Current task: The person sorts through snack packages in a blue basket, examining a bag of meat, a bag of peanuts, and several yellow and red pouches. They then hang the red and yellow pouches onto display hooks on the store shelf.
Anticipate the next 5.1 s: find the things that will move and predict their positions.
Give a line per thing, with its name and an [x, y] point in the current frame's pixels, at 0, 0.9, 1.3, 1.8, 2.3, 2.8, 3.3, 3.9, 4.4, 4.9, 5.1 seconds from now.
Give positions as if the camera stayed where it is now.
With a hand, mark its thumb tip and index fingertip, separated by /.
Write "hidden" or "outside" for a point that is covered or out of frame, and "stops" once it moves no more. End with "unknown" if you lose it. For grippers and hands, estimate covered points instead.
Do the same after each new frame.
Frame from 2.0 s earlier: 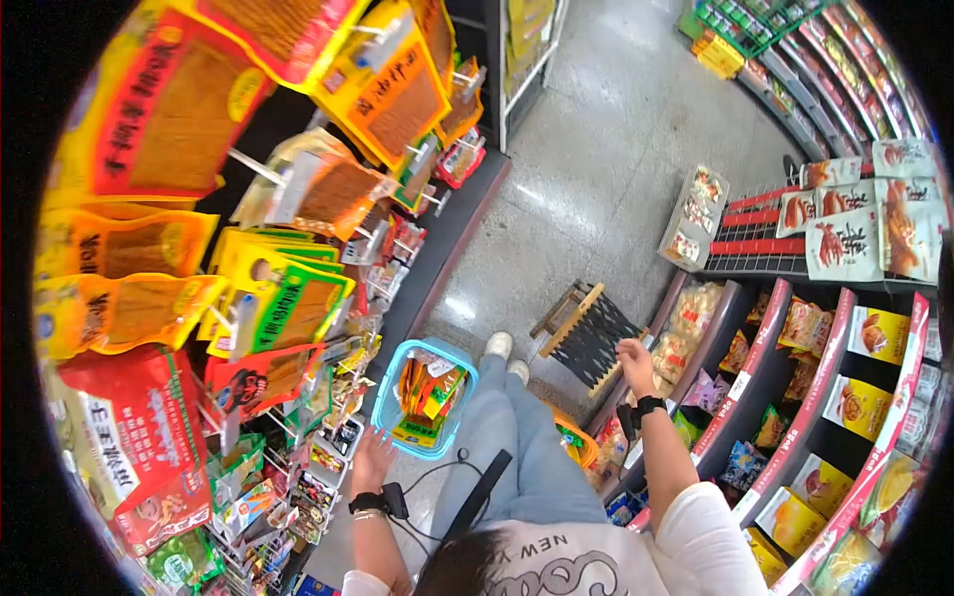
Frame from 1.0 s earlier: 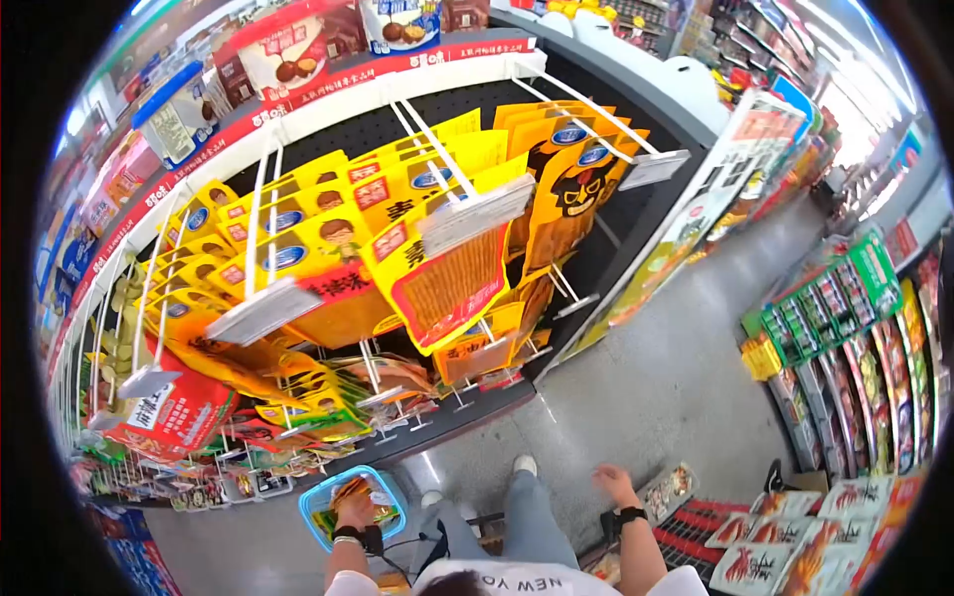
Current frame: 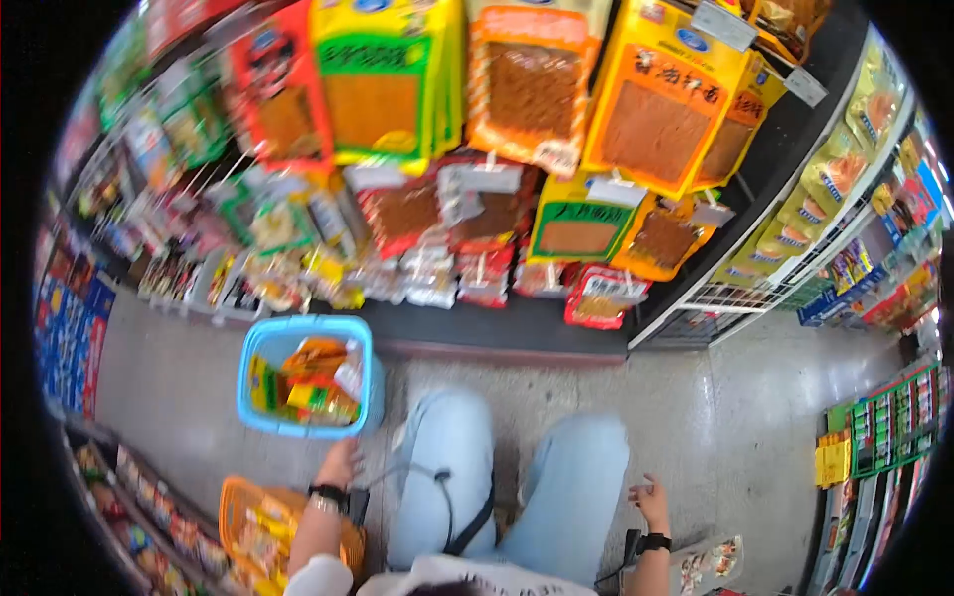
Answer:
clear and white peanut bag: [349, 374] [349, 374] [349, 374] [352, 370] [323, 345] [403, 327] [480, 307] [488, 313] [493, 316] stops
left hand: [349, 439]/[356, 438] [320, 429]/[322, 434] [314, 421]/[316, 419] [355, 379]/[354, 379] [307, 343]/[307, 342] [382, 298]/[385, 295] [488, 319]/[484, 308] [495, 322]/[490, 308] [486, 309]/[491, 314] [472, 293]/[486, 299] [477, 297]/[491, 304]
right hand: [638, 488]/[646, 475] [612, 441]/[611, 439] [617, 420]/[615, 416] [604, 356]/[601, 351] [455, 328]/[450, 324] [429, 361]/[424, 318] [491, 326]/[486, 302] [497, 333]/[493, 311] [502, 328]/[497, 310] [508, 317]/[500, 304] [508, 319]/[501, 304]

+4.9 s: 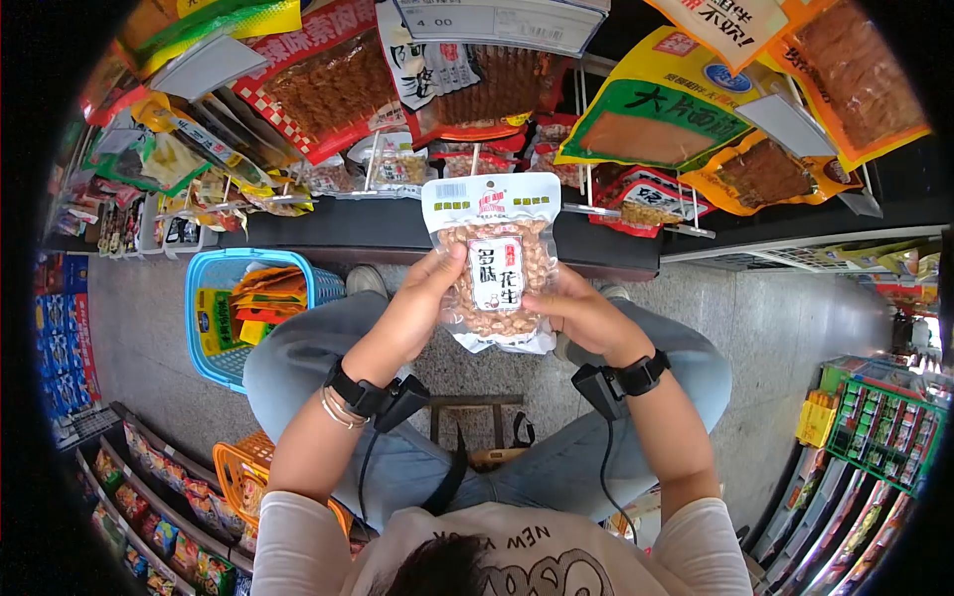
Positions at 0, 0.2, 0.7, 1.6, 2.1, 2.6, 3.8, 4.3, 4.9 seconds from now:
clear and white peanut bag: [495, 264] [502, 270] [501, 282] [523, 258] [486, 264] [477, 275] [323, 265] [322, 226] [315, 213]
left hand: [458, 247]/[484, 244] [467, 252]/[492, 250] [461, 253]/[486, 258] [494, 272]/[476, 241] [486, 274]/[500, 259] [479, 282]/[483, 259] [299, 234]/[295, 229] [300, 211]/[300, 207] [288, 212]/[292, 206]
right hand: [524, 299]/[509, 253] [524, 304]/[511, 254] [533, 293]/[504, 269] [522, 294]/[516, 246] [517, 301]/[534, 242] [476, 342]/[491, 252] [323, 286]/[325, 263] [326, 247]/[336, 223] [328, 230]/[335, 206]

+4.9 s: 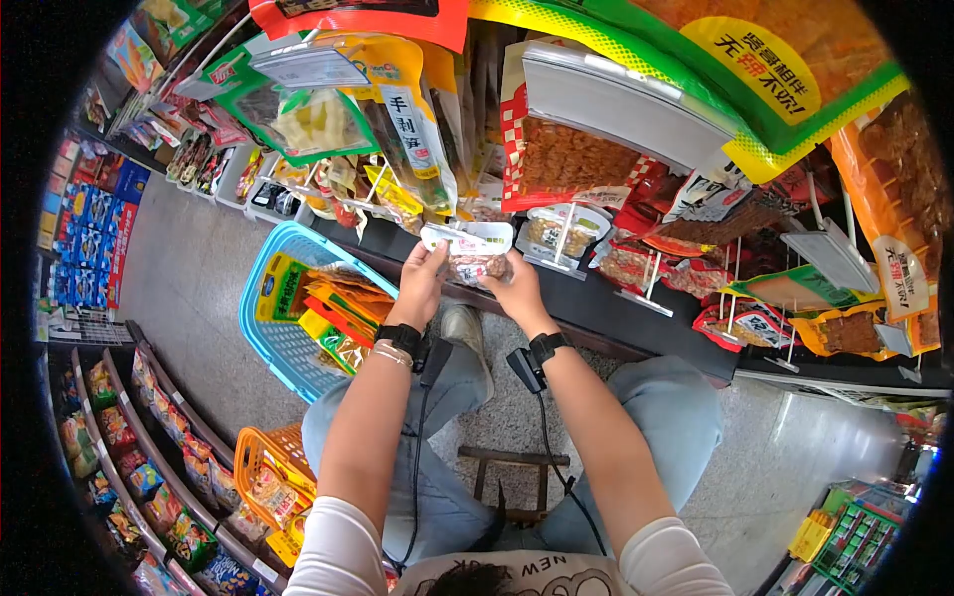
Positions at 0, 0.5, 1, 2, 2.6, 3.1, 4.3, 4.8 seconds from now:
blue plastic shopping basket: [320, 310] [320, 310] [320, 310] [320, 310] [321, 325] [352, 326] [450, 375] [544, 383]
clear and white peanut bag: [470, 253] [471, 245] [472, 230] stops
left hand: [442, 242]/[445, 236] [444, 237]/[444, 225] [450, 253]/[438, 235] [244, 343]/[252, 335] [224, 320]/[239, 310] [223, 327]/[241, 313] [352, 334]/[368, 324] [525, 418]/[519, 412]
right hand: [480, 276]/[492, 253] [480, 265]/[495, 242] [506, 252]/[520, 243] [412, 324]/[420, 318] [398, 359]/[396, 354] [424, 359]/[437, 342] [543, 393]/[550, 374] [643, 412]/[646, 403]

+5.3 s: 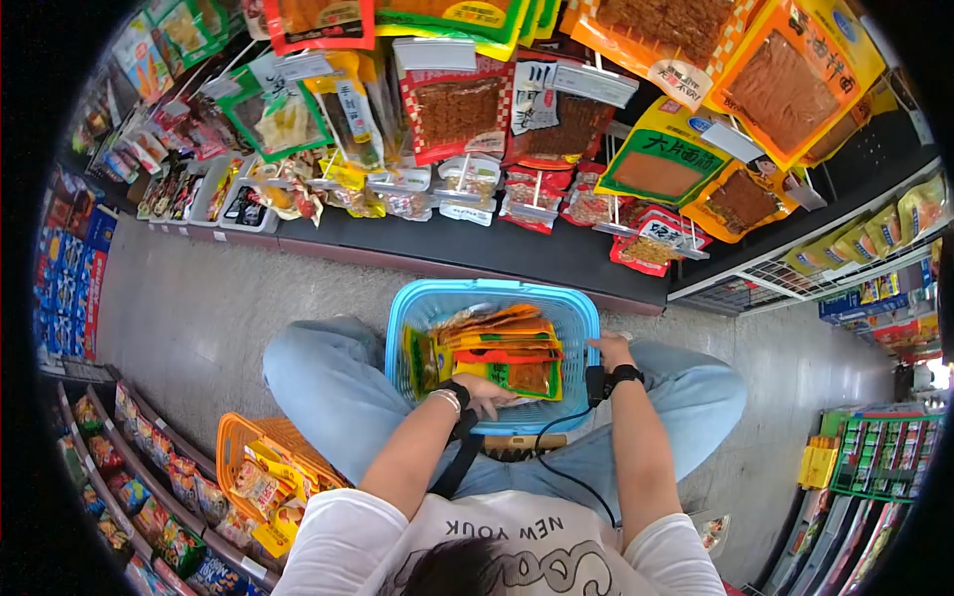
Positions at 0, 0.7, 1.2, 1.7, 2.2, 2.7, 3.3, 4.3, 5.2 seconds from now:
yellow-orange snack pouch with cartoon girl: [492, 314] [513, 313] [506, 287] [520, 281] [518, 274] [547, 254] [531, 261] [631, 290] [734, 239]
left hand: [517, 391]/[506, 398] [503, 315]/[497, 315] [484, 260]/[490, 251] [503, 250]/[508, 246] [503, 250]/[498, 231] [478, 228]/[507, 275] [506, 248]/[513, 243] [624, 291]/[625, 281] [761, 199]/[755, 193]
right hand: [591, 336]/[590, 332] [556, 289]/[551, 288] [557, 310]/[558, 285] [543, 288]/[535, 267] [582, 250]/[583, 215] [580, 243]/[574, 238] [563, 252]/[558, 236] [696, 261]/[706, 252] [786, 215]/[789, 219]

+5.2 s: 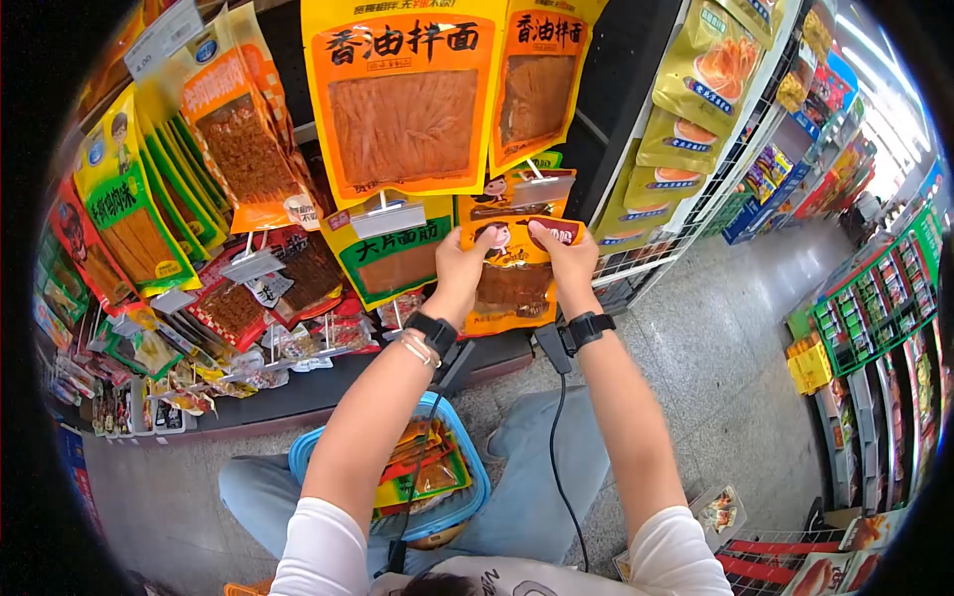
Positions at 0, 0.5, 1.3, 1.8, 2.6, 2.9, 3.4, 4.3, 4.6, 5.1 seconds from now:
yellow-orange snack pouch with cartoon girl: [514, 276] [518, 246] [510, 240] [521, 226] stops
orange checkered skewer snack pouch: hidden hidden hidden hidden [383, 434] [373, 437] [355, 444] [337, 416] [332, 395] [343, 420]
left hand: [493, 231]/[490, 226] [502, 193]/[491, 187] [481, 195]/[475, 192] [385, 320]/[383, 308] [368, 443]/[361, 438] [363, 451]/[356, 444] [349, 457]/[340, 453] [314, 418]/[326, 409] [306, 406]/[316, 395] [325, 425]/[336, 416]
right hand: [537, 224]/[550, 222] [537, 194]/[564, 199] [537, 193]/[563, 192] [448, 313]/[467, 307] [400, 431]/[399, 416] [393, 433]/[394, 427] [361, 436]/[367, 430] [358, 422]/[355, 400] [360, 409]/[358, 395] [362, 410]/[354, 385]

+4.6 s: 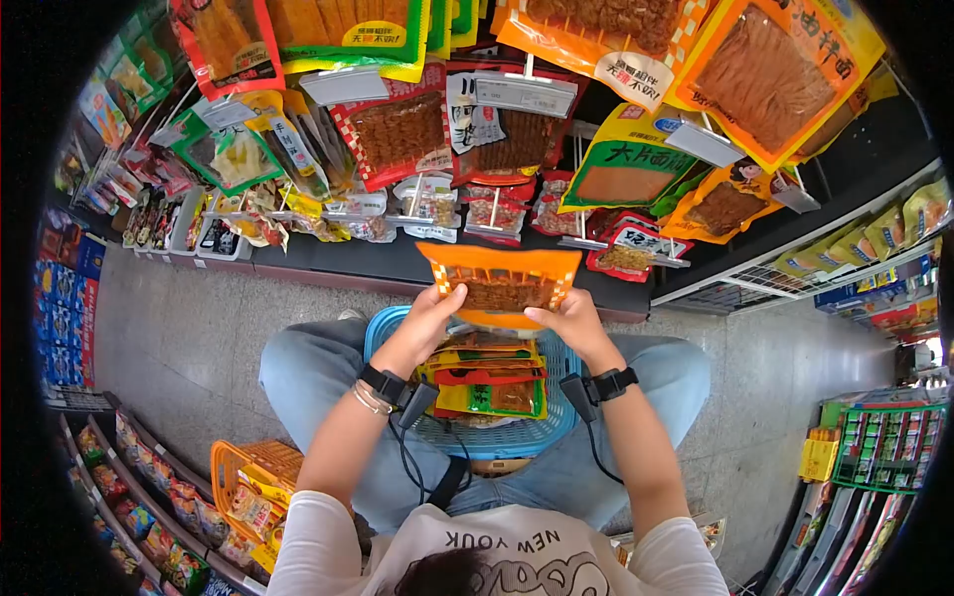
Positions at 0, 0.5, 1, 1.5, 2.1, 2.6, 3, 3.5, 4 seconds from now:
orange checkered skewer snack pouch: [499, 285] [495, 317] [496, 304] [487, 316] [483, 320] [478, 295] [534, 276] [570, 237] [641, 31]
left hand: [465, 287]/[474, 276] [466, 314]/[477, 306] [468, 311]/[476, 305] [456, 327]/[465, 318] [455, 328]/[459, 314] [445, 302]/[450, 289] [481, 289]/[481, 271] [471, 206]/[494, 205] outside/[568, 7]
right hand: [529, 313]/[528, 295] [532, 315]/[533, 283] [523, 321]/[518, 303] [513, 340]/[506, 321] [508, 344]/[507, 324] [516, 263]/[530, 240] [575, 210]/[626, 198] [666, 124]/[718, 127] outside

